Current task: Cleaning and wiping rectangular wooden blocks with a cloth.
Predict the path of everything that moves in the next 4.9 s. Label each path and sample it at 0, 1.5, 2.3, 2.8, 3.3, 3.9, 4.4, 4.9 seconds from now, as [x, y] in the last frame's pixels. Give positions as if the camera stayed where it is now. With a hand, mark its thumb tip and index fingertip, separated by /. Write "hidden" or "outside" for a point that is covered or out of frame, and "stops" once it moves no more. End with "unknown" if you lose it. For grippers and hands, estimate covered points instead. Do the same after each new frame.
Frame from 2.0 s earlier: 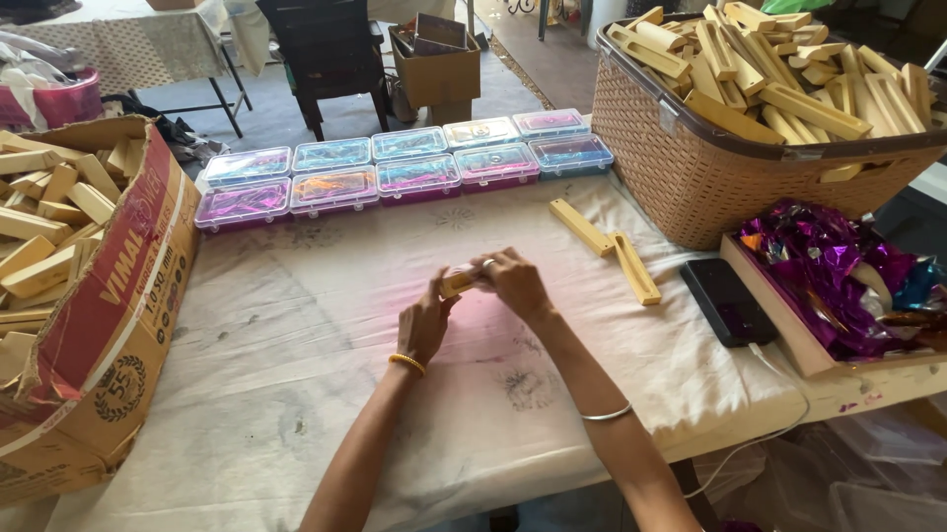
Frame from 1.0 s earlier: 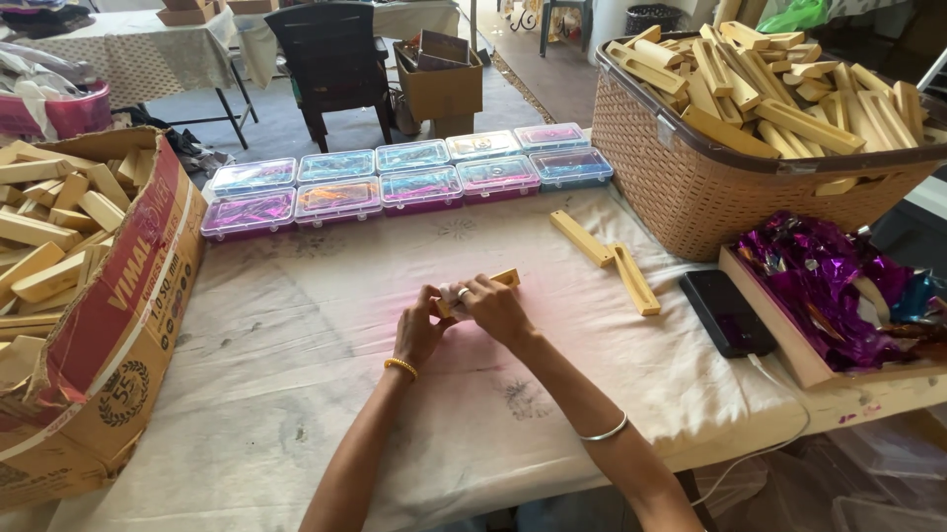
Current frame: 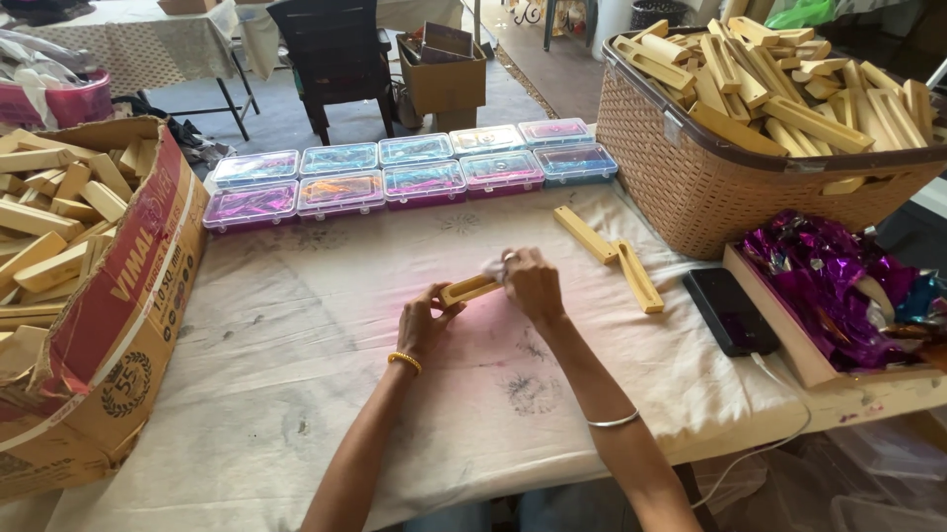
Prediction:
small white cloth: [499, 269] [463, 288] [491, 276] [494, 274] [456, 277] [477, 279] [499, 263] [443, 298]
left hand: [464, 306]/[450, 283] [459, 305]/[454, 289] [463, 307]/[454, 284] [463, 310]/[455, 287] [463, 309]/[453, 292] [461, 306]/[454, 286] [452, 294]/[443, 278] [441, 303]/[431, 268]
right hand: [510, 268]/[510, 257] [475, 283]/[469, 284] [494, 273]/[493, 275] [491, 276]/[488, 277] [470, 278]/[464, 274] [470, 284]/[471, 280] [483, 282]/[497, 252] [448, 307]/[438, 283]

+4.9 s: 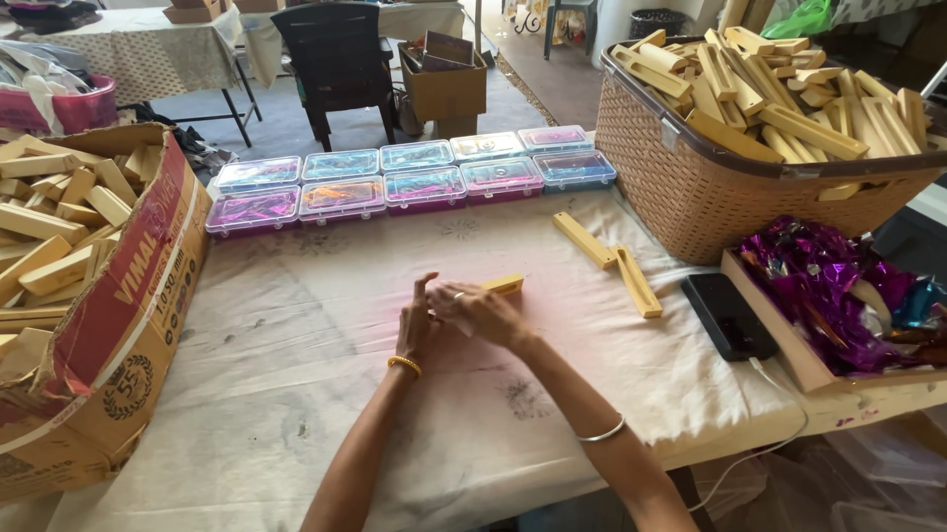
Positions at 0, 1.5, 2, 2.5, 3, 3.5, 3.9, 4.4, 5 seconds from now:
rectangular wooden block: [481, 291] [486, 292] [490, 287] [474, 279] [372, 265] stops
rectangular wooden block: [584, 239] [584, 239] [584, 239] [584, 239] [588, 239] [485, 284] stops
small white cloth: [444, 301] [449, 304] [453, 301] [547, 257] [584, 250] [504, 279] [461, 287] [469, 285] [456, 280]
left hand: [442, 306]/[433, 272] [444, 312]/[436, 293] [445, 313]/[441, 289] [444, 306]/[432, 293] [371, 296]/[345, 293] [454, 317]/[429, 279] [449, 312]/[434, 278] [449, 297]/[444, 272] [454, 291]/[440, 269]
right hand: [449, 310]/[440, 286] [468, 307]/[443, 286] [467, 306]/[448, 295] [559, 259]/[556, 258] [584, 261]/[591, 242] [517, 290]/[500, 278] [479, 296]/[459, 283] [483, 291]/[468, 284] [465, 293]/[456, 268]

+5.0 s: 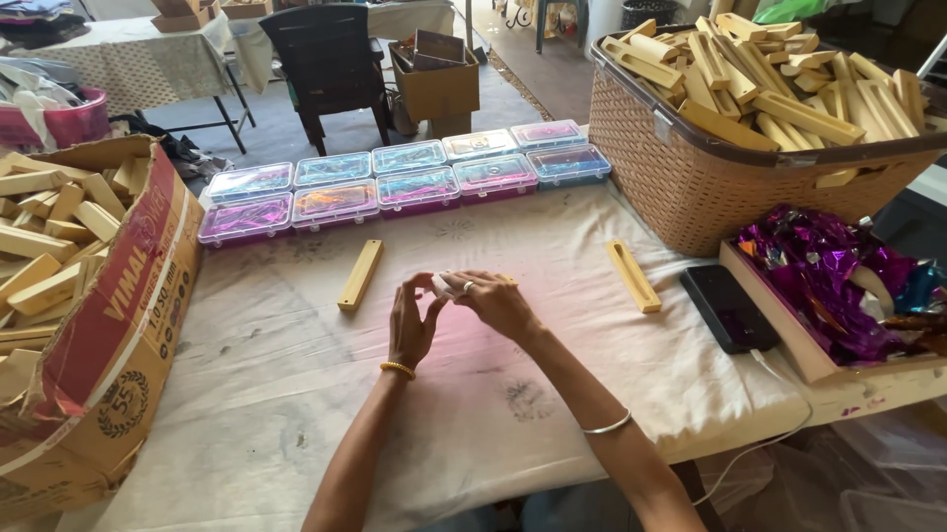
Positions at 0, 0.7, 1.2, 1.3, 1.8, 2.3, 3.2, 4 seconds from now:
small white cloth: [447, 285] [456, 287] [492, 285] [496, 289] [506, 251] [459, 299] [461, 299] [474, 293]
right hand: [457, 297]/[446, 273] [443, 302]/[430, 287] [509, 291]/[483, 268] [515, 295]/[493, 274] [527, 259]/[528, 249] [468, 313]/[466, 284] [472, 295]/[457, 291] [468, 294]/[468, 285]

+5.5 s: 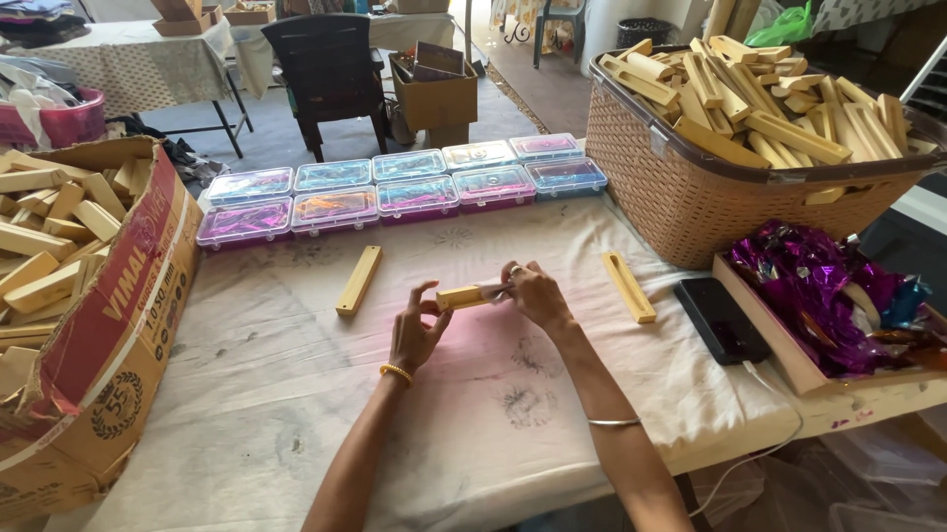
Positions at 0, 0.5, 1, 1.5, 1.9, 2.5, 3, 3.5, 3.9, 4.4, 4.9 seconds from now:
small white cloth: [497, 290] [470, 301] [451, 309] [485, 298] [465, 296] [453, 310] [471, 301] [496, 291] [454, 318] [478, 307] [489, 301]
left hand: [450, 309]/[434, 280] [456, 313]/[436, 277] [459, 320]/[444, 282] [444, 306]/[437, 297] [448, 311]/[441, 305] [439, 310]/[431, 302] [440, 305]/[427, 292] [452, 308]/[435, 292] [445, 309]/[439, 293] [446, 310]/[437, 293] [439, 313]/[434, 299]
right hand: [505, 283]/[507, 278] [478, 296]/[466, 287] [467, 305]/[448, 294] [487, 297]/[480, 280] [470, 294]/[469, 292] [455, 306]/[452, 304] [468, 297]/[467, 291] [493, 283]/[490, 282] [443, 326]/[445, 319] [470, 296]/[466, 297] [493, 305]/[479, 283]

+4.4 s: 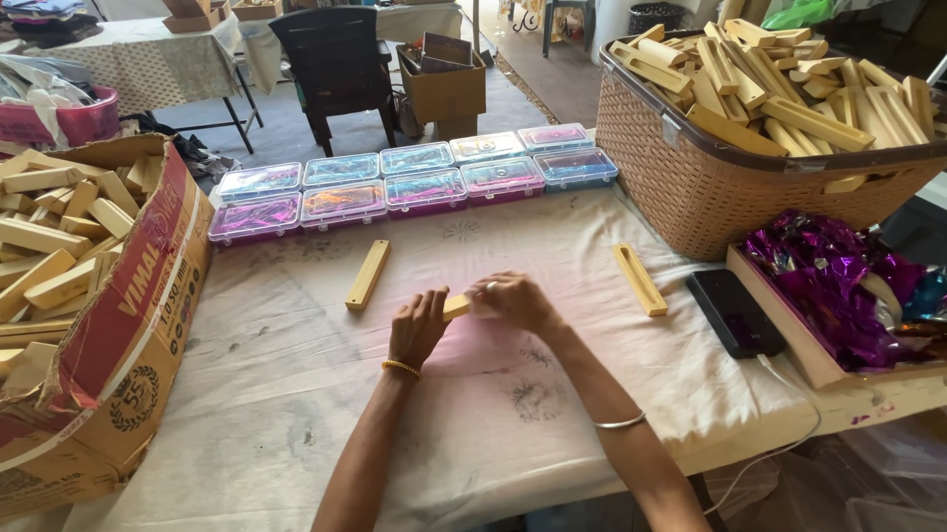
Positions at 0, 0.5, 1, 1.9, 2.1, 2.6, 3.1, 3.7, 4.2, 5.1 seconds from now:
rectangular wooden block: [478, 300] [473, 295] [475, 291] [483, 292] [488, 290] [477, 295] [502, 288] [499, 301] [488, 306] [473, 293]
small white cloth: [482, 303] [493, 297] [486, 293] [467, 300] [453, 299] [478, 295] [489, 292] [477, 310] [457, 311] [469, 302]
left hand: [450, 307]/[442, 289] [444, 309]/[438, 295] [433, 291]/[437, 284] [449, 309]/[442, 277] [454, 308]/[447, 275] [451, 312]/[444, 282] [445, 305]/[434, 279] [456, 310]/[453, 300] [457, 323]/[445, 296] [454, 312]/[445, 286]
right hand: [475, 292]/[470, 293] [498, 301]/[484, 279] [485, 299]/[474, 280] [473, 292]/[459, 281] [457, 302]/[445, 291] [479, 288]/[465, 279] [492, 288]/[482, 280] [475, 299]/[469, 293] [457, 299]/[454, 295] [469, 296]/[468, 292]

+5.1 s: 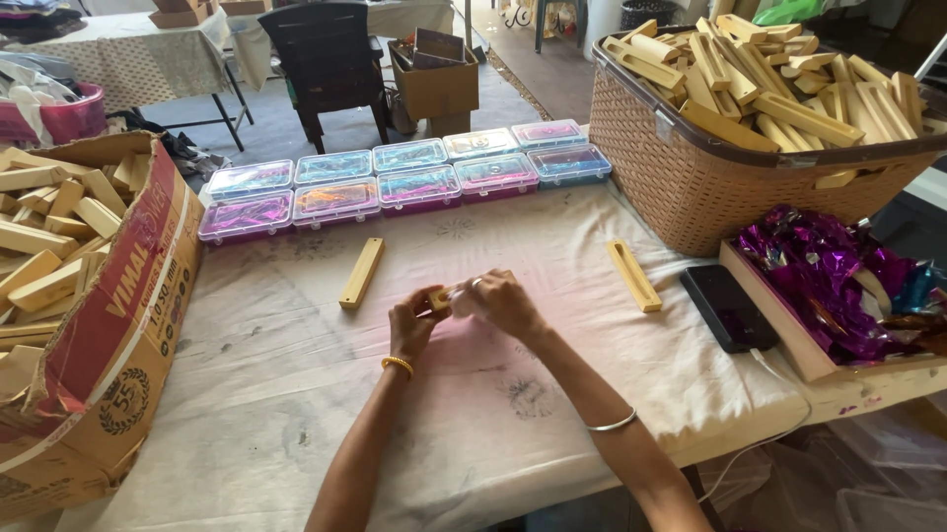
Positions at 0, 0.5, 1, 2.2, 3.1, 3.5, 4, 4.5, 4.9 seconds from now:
small white cloth: [465, 300] [486, 283] [493, 278] [452, 300] [502, 278] [463, 300] [459, 310] [484, 293] [503, 282]
right hand: [465, 295]/[463, 291] [482, 287]/[485, 281] [484, 287]/[487, 280] [455, 309]/[450, 289] [500, 284]/[499, 269] [468, 299]/[456, 289] [460, 306]/[450, 288] [483, 292]/[476, 275] [499, 292]/[495, 271]

